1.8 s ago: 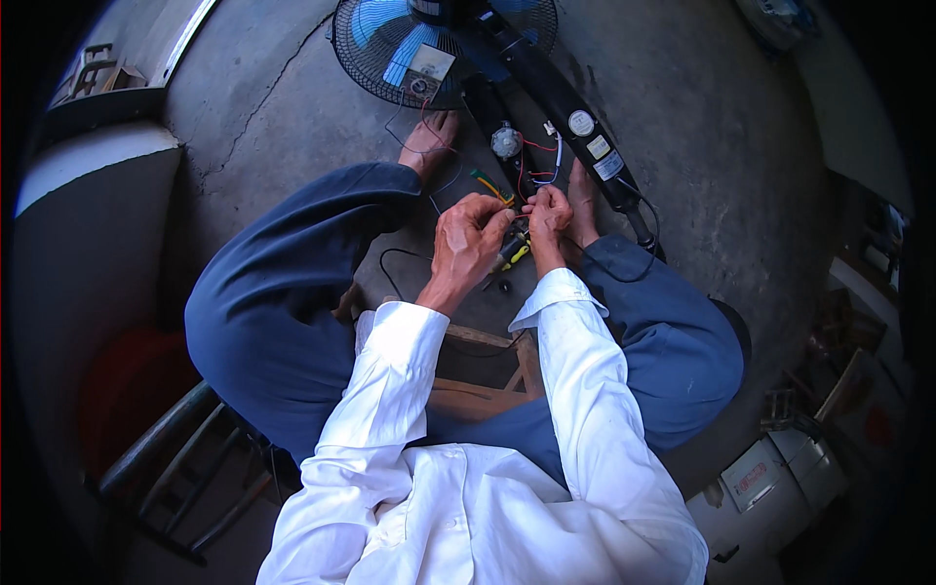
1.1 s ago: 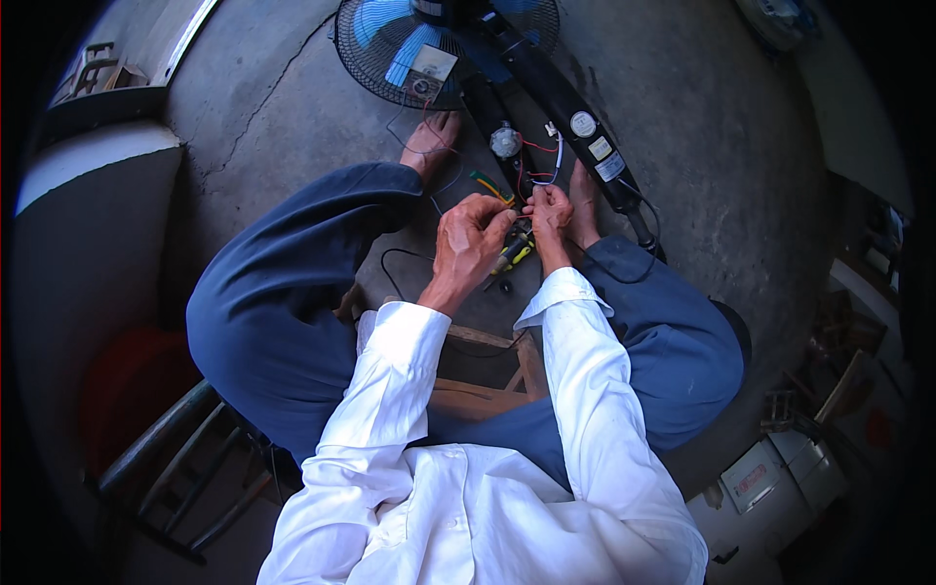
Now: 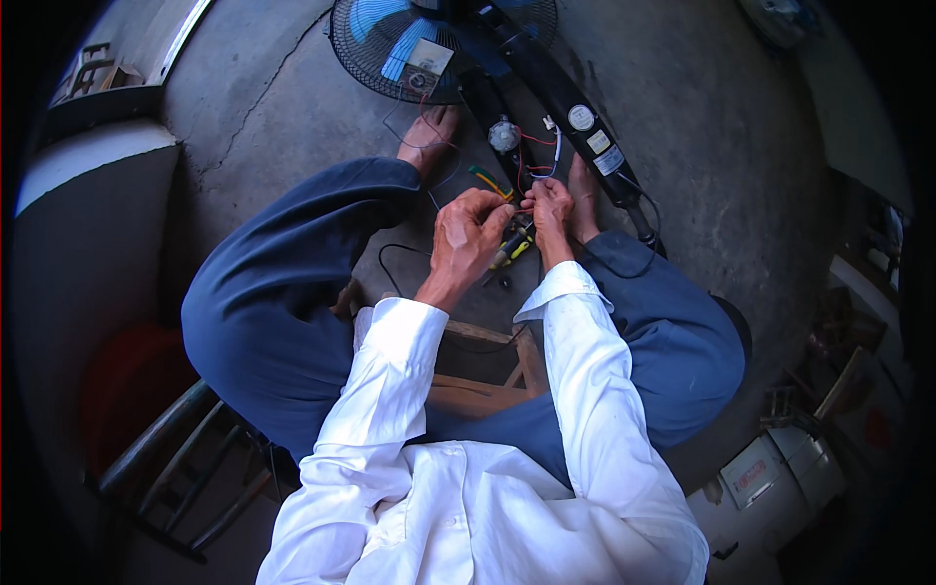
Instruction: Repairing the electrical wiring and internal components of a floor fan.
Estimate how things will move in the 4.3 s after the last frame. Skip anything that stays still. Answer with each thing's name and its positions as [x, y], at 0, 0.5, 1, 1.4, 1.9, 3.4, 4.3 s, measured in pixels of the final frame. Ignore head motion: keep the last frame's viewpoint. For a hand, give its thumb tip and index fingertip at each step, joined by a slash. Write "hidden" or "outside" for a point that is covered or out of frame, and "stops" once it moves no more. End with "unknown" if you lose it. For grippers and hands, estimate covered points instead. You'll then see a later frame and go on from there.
right hand: [535, 183]/[535, 180] [534, 205]/[542, 196] [505, 203]/[520, 179] [518, 179]/[536, 153] [507, 181]/[526, 155] [512, 174]/[531, 147] [514, 177]/[541, 153]

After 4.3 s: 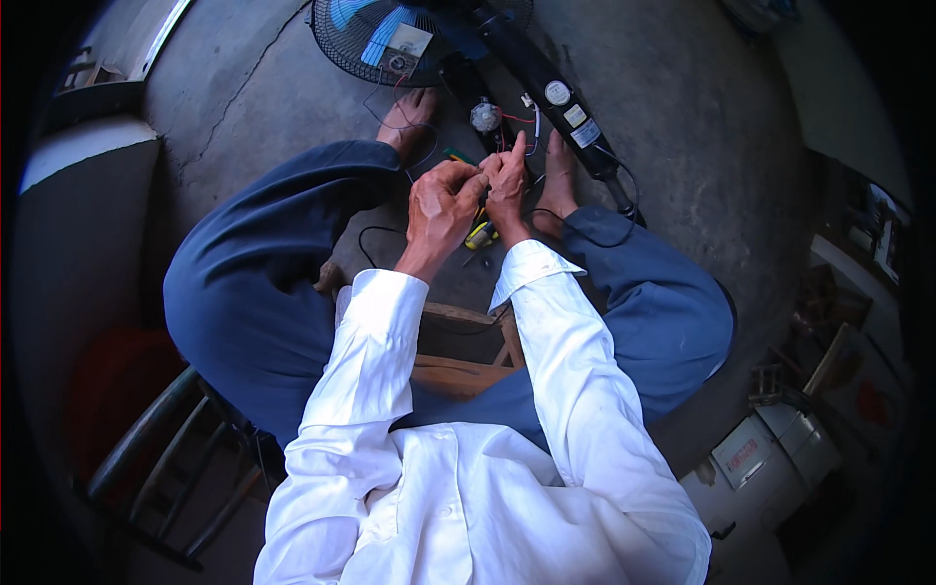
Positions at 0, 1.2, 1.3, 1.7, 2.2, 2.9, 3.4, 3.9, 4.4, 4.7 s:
right hand: [495, 156]/[521, 133] [506, 169]/[502, 170] [501, 170]/[498, 171] [515, 174]/[512, 176] [510, 174]/[535, 140] [506, 166]/[502, 142] [506, 173]/[507, 144] stops

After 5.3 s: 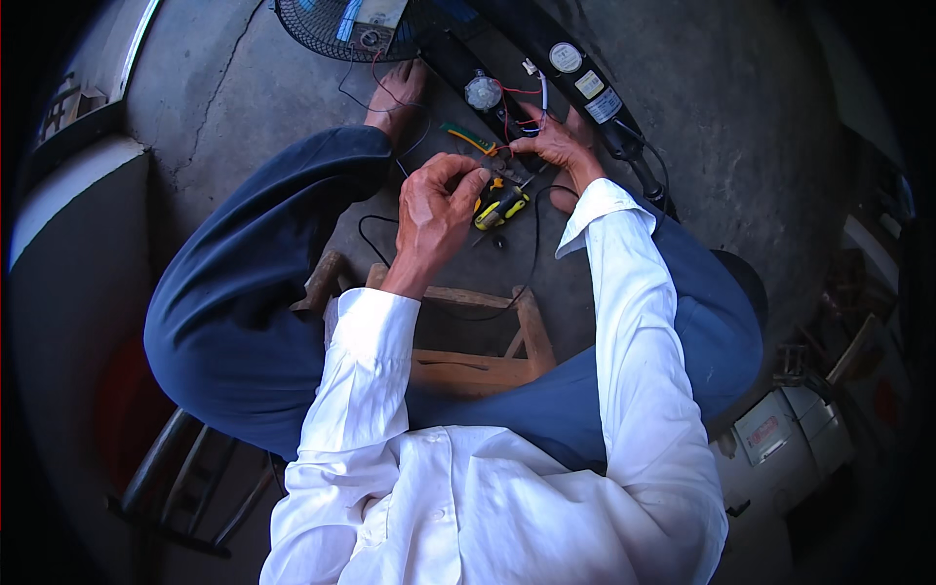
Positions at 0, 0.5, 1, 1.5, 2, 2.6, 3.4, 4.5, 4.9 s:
red multimeter probe with lead: [491, 173] [492, 173] [491, 172] [490, 173] [490, 173] [491, 174] [489, 172] [502, 169] [523, 159]

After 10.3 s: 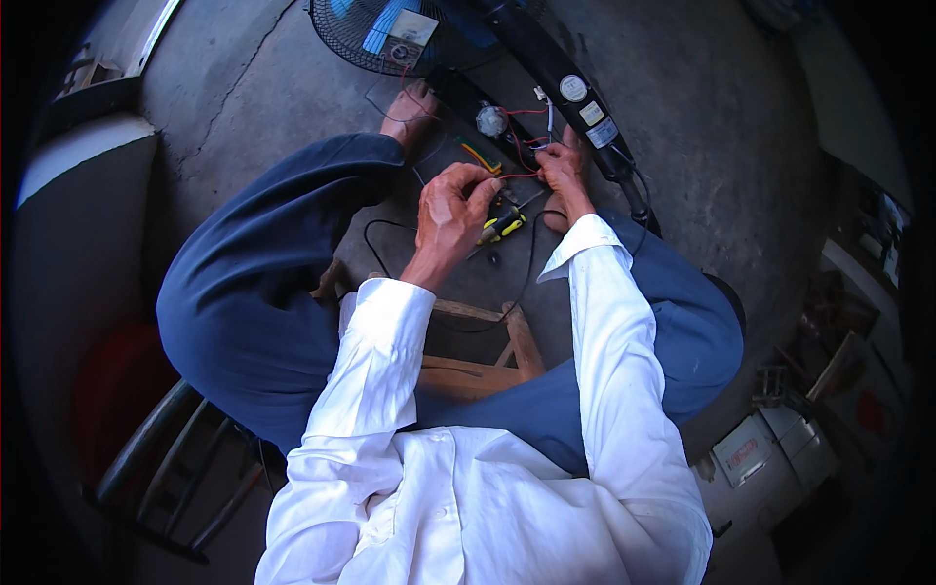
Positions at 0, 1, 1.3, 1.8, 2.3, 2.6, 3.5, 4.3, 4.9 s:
right hand: [531, 153]/[532, 153] [535, 155]/[533, 157] [533, 155]/[531, 157] [533, 157]/[531, 159] [532, 157]/[534, 158] [533, 156]/[536, 160] [530, 159]/[530, 160] [526, 148]/[524, 145] [516, 142]/[539, 131]

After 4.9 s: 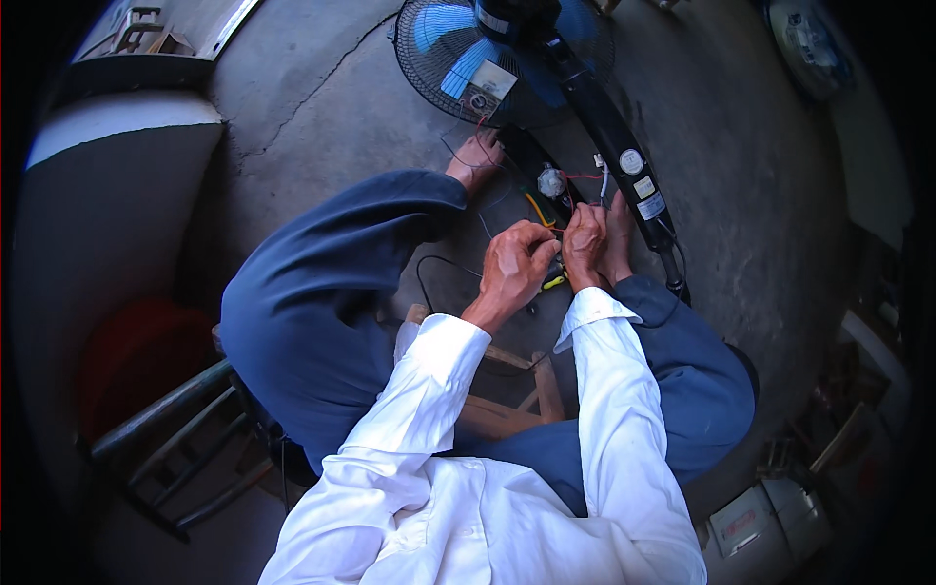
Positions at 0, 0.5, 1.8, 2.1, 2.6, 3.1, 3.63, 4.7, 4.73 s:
red multimeter probe with lead: [559, 231] [552, 232] hidden [494, 257] [492, 285] hidden hidden hidden hidden
black multimeter probe with lead: [487, 228] [479, 229] [481, 194] [476, 178] hidden hidden hidden hidden hidden
left hand: [551, 244]/[545, 242] [552, 245]/[547, 242] [557, 241]/[550, 227] [550, 241]/[544, 229] [542, 253]/[538, 247] [544, 285]/[555, 269] [543, 269]/[543, 261] [532, 249]/[538, 235] [532, 249]/[537, 235]
right hand: [574, 205]/[595, 196] [575, 211]/[585, 201] [518, 251]/[518, 254] [510, 253]/[510, 255] [507, 277]/[506, 279] [493, 281]/[502, 268] [488, 275]/[505, 254] [480, 268]/[481, 268] [481, 268]/[481, 268]

